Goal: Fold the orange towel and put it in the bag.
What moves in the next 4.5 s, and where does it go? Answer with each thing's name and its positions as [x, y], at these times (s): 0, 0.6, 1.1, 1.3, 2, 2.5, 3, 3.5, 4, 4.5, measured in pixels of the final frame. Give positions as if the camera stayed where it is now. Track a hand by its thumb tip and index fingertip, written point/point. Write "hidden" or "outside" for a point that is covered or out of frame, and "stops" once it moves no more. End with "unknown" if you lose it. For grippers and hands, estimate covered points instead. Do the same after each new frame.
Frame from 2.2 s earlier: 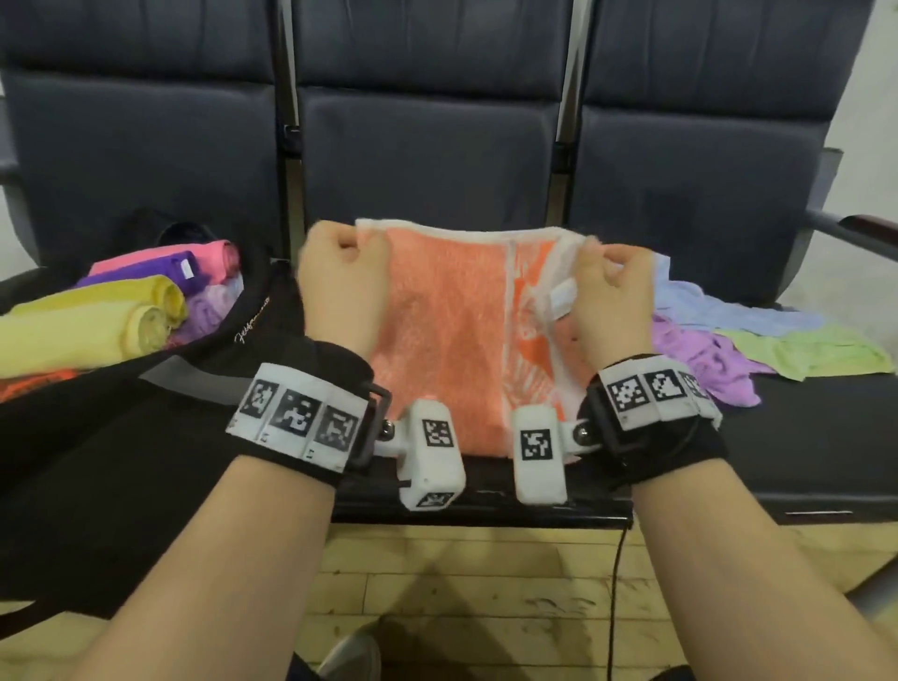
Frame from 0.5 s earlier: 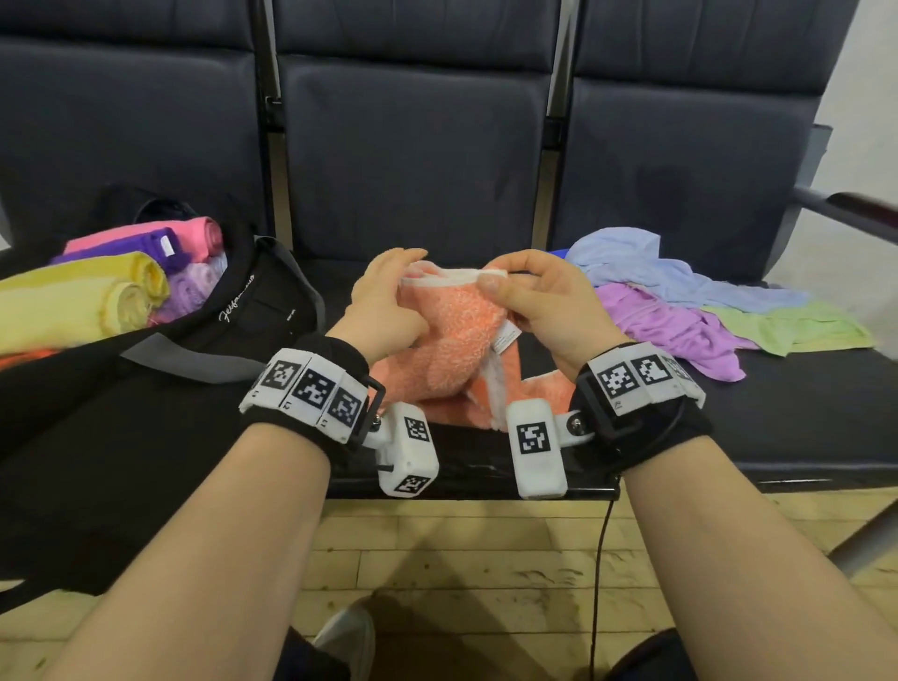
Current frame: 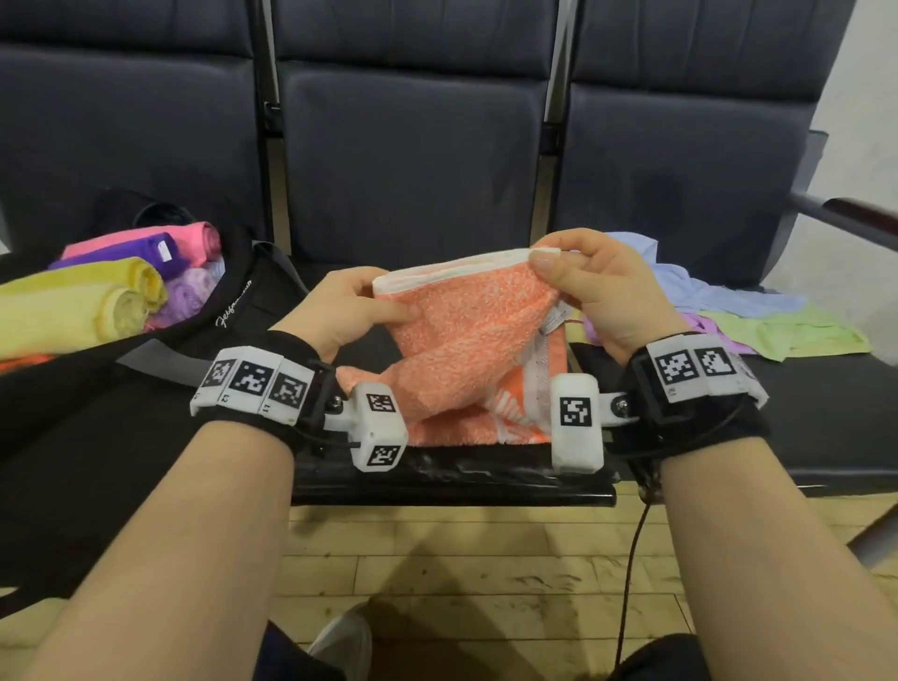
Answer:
orange towel: [463, 347] [463, 240] [496, 347] [478, 310] [440, 357] [437, 367] [445, 382] [441, 383] stops
left hand: [418, 315]/[417, 284] [369, 30]/outside outside outside [390, 397]/[383, 387] [393, 428]/[385, 411] [406, 414]/[403, 412] [401, 420]/[392, 415] [412, 453]/[417, 427] [403, 408]/[403, 409]
right hand: [530, 258]/[531, 253] [643, 8]/[661, 26] outside outside/[611, 29] [501, 373]/[504, 377] [508, 402]/[511, 403] [517, 397]/[523, 405] [511, 409]/[516, 404] [491, 439]/[486, 419] [498, 400]/[493, 393]

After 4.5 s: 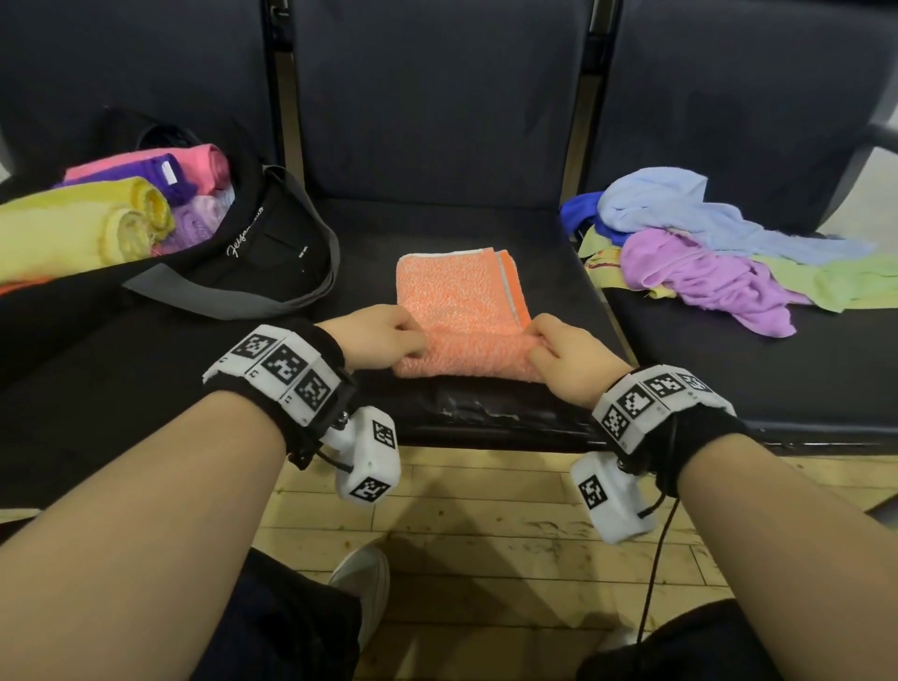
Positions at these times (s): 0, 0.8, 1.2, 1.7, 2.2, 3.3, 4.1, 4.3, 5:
orange towel: [463, 317] [468, 345] [467, 342] [472, 346] [472, 356] [479, 351] [478, 351] [479, 344] [452, 279]
left hand: [427, 347]/[427, 348] [428, 347]/[429, 345] [452, 405]/[430, 361] [421, 325]/[416, 328] [424, 334]/[429, 332] [430, 324]/[410, 326] [421, 378]/[431, 312] [416, 355]/[422, 320] [396, 236]/[383, 252]
right hand: [530, 341]/[523, 335] [513, 337]/[527, 334] [510, 391]/[522, 353] [531, 342]/[541, 329] [523, 330]/[540, 336] [545, 318]/[557, 309] [529, 390]/[527, 329] [532, 361]/[534, 327] [516, 319]/[511, 260]

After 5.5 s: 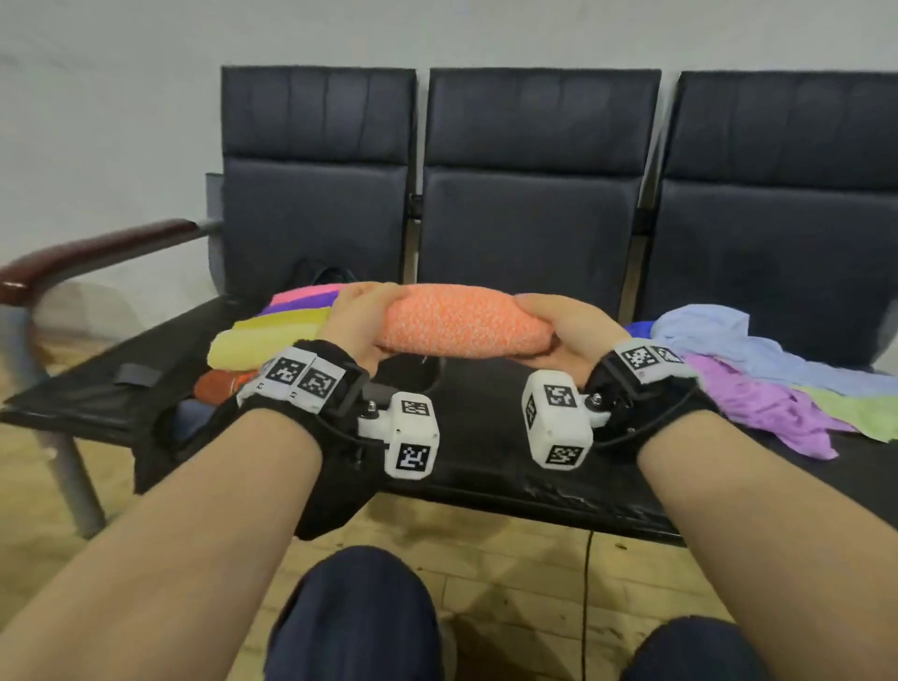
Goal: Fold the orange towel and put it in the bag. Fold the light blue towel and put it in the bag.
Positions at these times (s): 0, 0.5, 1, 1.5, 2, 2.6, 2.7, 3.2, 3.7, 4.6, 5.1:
orange towel: [463, 320] [310, 289] [260, 359] [301, 373] [309, 386] [303, 373] [297, 371] [253, 361] stops
light blue towel: [744, 348] [744, 348] [744, 348] [744, 348] [744, 348] [744, 348] [744, 348] [744, 348] [744, 348] [744, 348] [760, 326]
left hand: [410, 290]/[408, 293] [218, 254]/[225, 264] [179, 316]/[180, 313] [220, 333]/[226, 330] [231, 359]/[238, 363] [207, 339]/[213, 351] [216, 333]/[221, 344] [329, 306]/[334, 320] [544, 289]/[545, 296] [709, 359]/[714, 356] [697, 342]/[710, 326]
right hand: [511, 304]/[512, 302] [339, 266]/[350, 283] [258, 340]/[281, 330] [293, 354]/[312, 332] [307, 367]/[312, 350] [286, 349]/[308, 344] [287, 342]/[310, 342] [376, 330]/[400, 335] [599, 339]/[608, 349] [751, 378]/[756, 375] [764, 355]/[765, 352]

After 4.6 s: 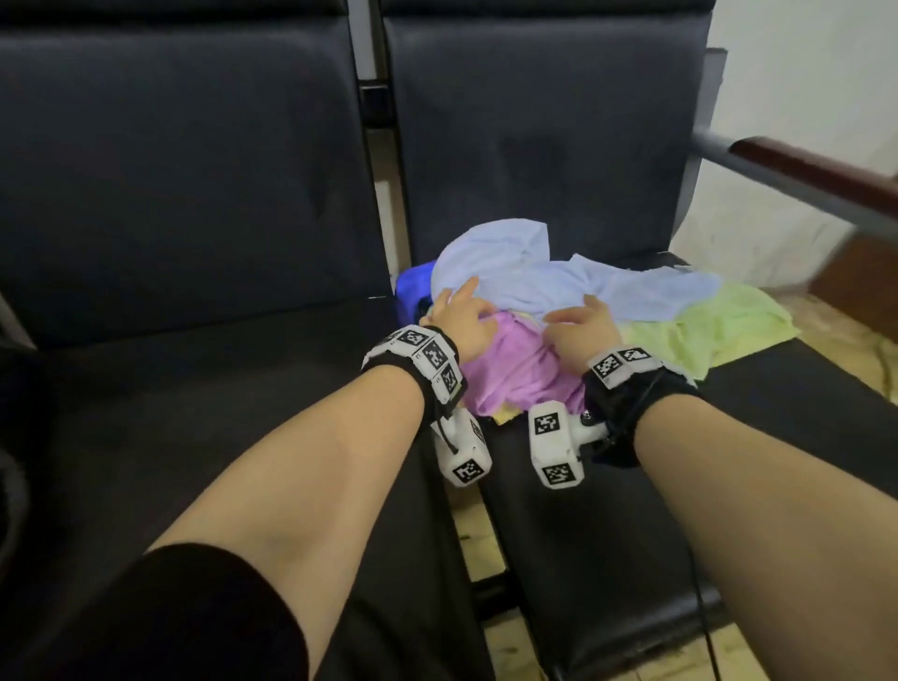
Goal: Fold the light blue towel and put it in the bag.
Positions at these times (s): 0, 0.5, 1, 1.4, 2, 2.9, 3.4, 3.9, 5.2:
light blue towel: [547, 277] [548, 269] [476, 253] [271, 306] [209, 597] [216, 618] [196, 651] [243, 588] outside
left hand: [495, 322]/[504, 310] [475, 301]/[490, 265] [398, 222]/[414, 187] [52, 236]/[116, 182] [102, 545]/[148, 491] [180, 562]/[184, 578] [78, 551]/[117, 540] outside [155, 577]/[98, 670]
right hand: [552, 334]/[558, 319] [560, 300]/[563, 288] [544, 243]/[543, 286] [330, 241]/[341, 289] [206, 470]/[212, 467] [306, 581]/[302, 607] [282, 560]/[290, 538] [456, 504]/[443, 453] [176, 674]/outside

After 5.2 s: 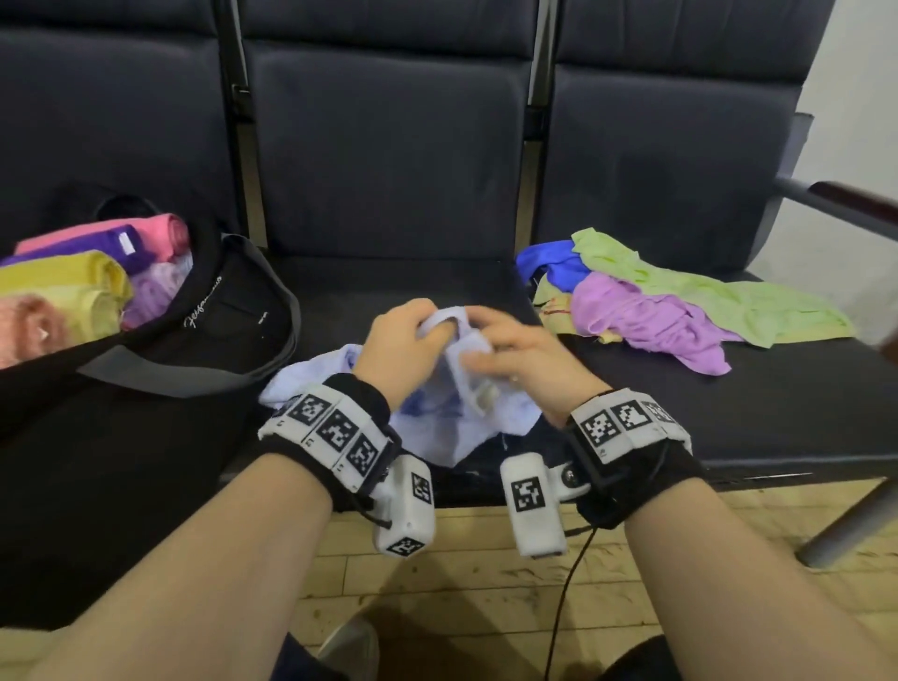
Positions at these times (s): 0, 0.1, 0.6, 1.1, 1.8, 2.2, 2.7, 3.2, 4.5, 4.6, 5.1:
light blue towel: [449, 393] [448, 401] [463, 365] [461, 395] [462, 385] [473, 387] [458, 399] [452, 402] [450, 376] [440, 371] [443, 370]
left hand: [445, 319]/[431, 341] [460, 324]/[451, 346] [354, 316]/[360, 328] [457, 332]/[444, 347] [418, 335]/[400, 364] [438, 336]/[432, 358] [450, 345]/[451, 331] [443, 350]/[452, 359] [293, 346]/[292, 345] [269, 352]/[266, 327] [288, 332]/[305, 332]
right hand: [463, 357]/[464, 364] [452, 372]/[466, 389] [572, 276]/[585, 314] [490, 335]/[496, 352] [576, 324]/[568, 332] [521, 313]/[536, 349] [458, 340]/[443, 343] [440, 365]/[441, 361] [566, 307]/[564, 330] [569, 303]/[564, 324] [615, 309]/[619, 309]

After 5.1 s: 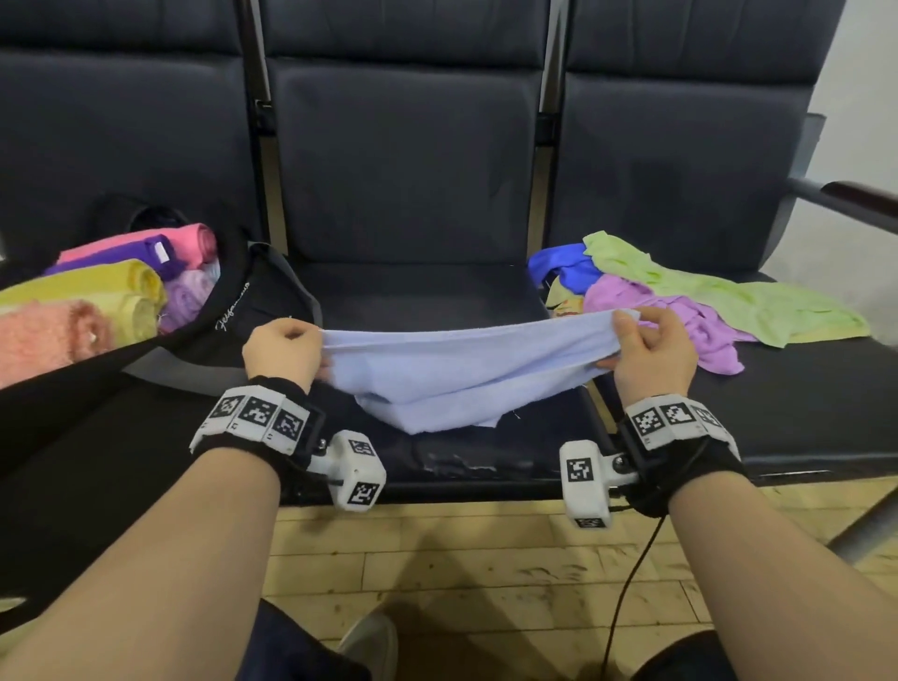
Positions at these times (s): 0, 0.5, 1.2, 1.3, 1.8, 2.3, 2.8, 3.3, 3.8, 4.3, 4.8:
light blue towel: [460, 369] [458, 367] [473, 365] [473, 362] [484, 336] [475, 358] [472, 372] [476, 376] [476, 378] [496, 370] [497, 363]
left hand: [312, 335]/[329, 334] [290, 337]/[314, 324] [344, 317]/[344, 315] [345, 301]/[342, 303] [338, 258]/[337, 271] [378, 266]/[380, 265] [467, 291]/[469, 308] [474, 316]/[498, 318] [467, 348]/[476, 287] [473, 381]/[459, 373] [475, 348]/[459, 341]
right hand: [626, 310]/[630, 310] [614, 314]/[613, 313] [641, 318]/[643, 323] [646, 318]/[651, 324] [655, 257]/[645, 264] [569, 273]/[559, 273] [476, 303]/[473, 303] [483, 312]/[478, 315] [479, 312]/[480, 311] [515, 286]/[510, 288] [565, 275]/[565, 278]

